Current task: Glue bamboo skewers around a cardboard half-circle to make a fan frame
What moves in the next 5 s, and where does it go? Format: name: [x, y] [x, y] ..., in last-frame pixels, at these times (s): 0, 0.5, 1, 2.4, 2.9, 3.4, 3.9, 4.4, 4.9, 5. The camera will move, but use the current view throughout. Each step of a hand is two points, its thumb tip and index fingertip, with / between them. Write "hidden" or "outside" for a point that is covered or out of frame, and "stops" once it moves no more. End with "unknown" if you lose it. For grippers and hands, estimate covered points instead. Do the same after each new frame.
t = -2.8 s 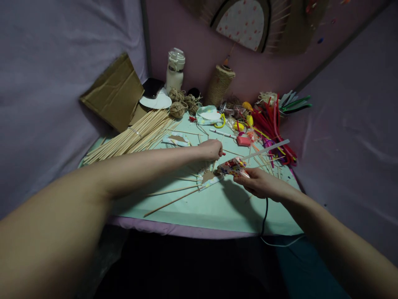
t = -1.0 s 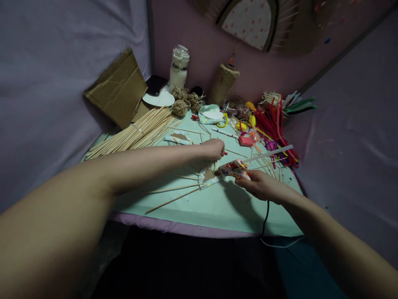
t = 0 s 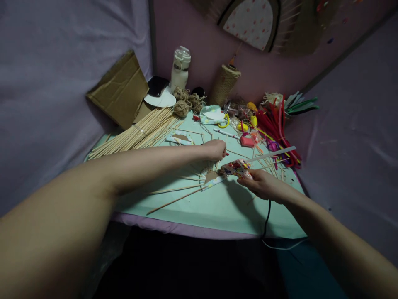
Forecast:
colorful patterned hot glue gun: [236, 169] [236, 169] [237, 168] [235, 170] [235, 172] [236, 168] [240, 172] [240, 175] stops
right hand: [237, 182]/[248, 186] [236, 180]/[247, 186] [238, 182]/[245, 184] [237, 182]/[247, 188] [237, 184]/[245, 188] [237, 180]/[247, 186] [241, 184]/[250, 190] [241, 186]/[245, 192] stops

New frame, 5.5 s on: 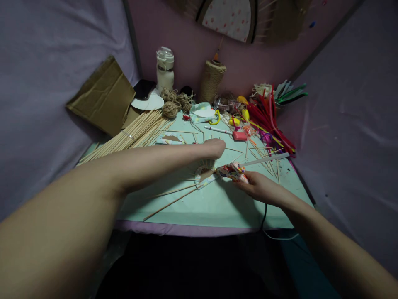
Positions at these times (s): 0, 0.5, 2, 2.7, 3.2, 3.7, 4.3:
colorful patterned hot glue gun: [231, 171] [232, 171] [231, 168] [229, 169] [231, 170] [229, 171] [224, 168]
left hand: [215, 158]/[218, 153] [215, 160]/[220, 152] [193, 142]/[199, 143] [187, 147]/[193, 149] [192, 151]/[192, 154] [189, 152]/[187, 153] [180, 155]/[178, 156]
right hand: [233, 182]/[234, 186] [233, 182]/[234, 186] [238, 179]/[233, 181] [238, 180]/[232, 181] [237, 181]/[231, 182] [237, 181]/[230, 182] [230, 178]/[225, 178]

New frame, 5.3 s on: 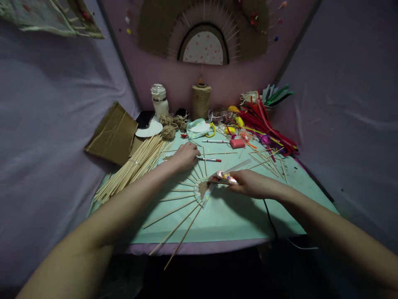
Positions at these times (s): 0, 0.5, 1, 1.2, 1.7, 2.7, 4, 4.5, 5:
colorful patterned hot glue gun: [223, 178] [225, 174] [230, 179] [230, 180] [232, 183] [231, 183] [223, 186] [223, 186] [250, 172]
left hand: [197, 156]/[200, 157] [196, 172]/[204, 174] [200, 169]/[208, 168] [206, 167]/[205, 163] [206, 172]/[205, 165] [207, 173]/[208, 173] unknown
right hand: [230, 188]/[227, 188] [230, 185]/[224, 182] [232, 190]/[228, 189] [231, 191]/[224, 186] [235, 194]/[228, 189] [233, 195]/[227, 191] [226, 195]/[224, 196] [225, 195]/[221, 193] [245, 183]/[241, 184]

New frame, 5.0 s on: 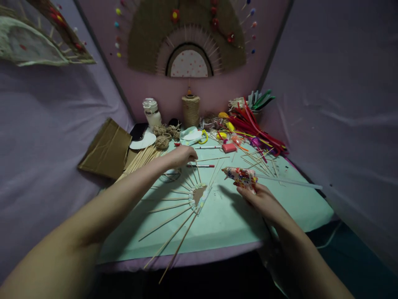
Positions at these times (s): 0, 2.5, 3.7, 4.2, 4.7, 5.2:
colorful patterned hot glue gun: [241, 176] [219, 189] [219, 186] [219, 186] [218, 185] [216, 184]
cardboard half-circle fan frame with skewers: [197, 196] [189, 202] hidden [195, 201] stops
left hand: [193, 159]/[196, 160] [184, 193]/[193, 175] unknown
right hand: [236, 187]/[234, 188] [220, 199]/[222, 200] [222, 195]/[225, 199] [220, 194]/[224, 198] stops

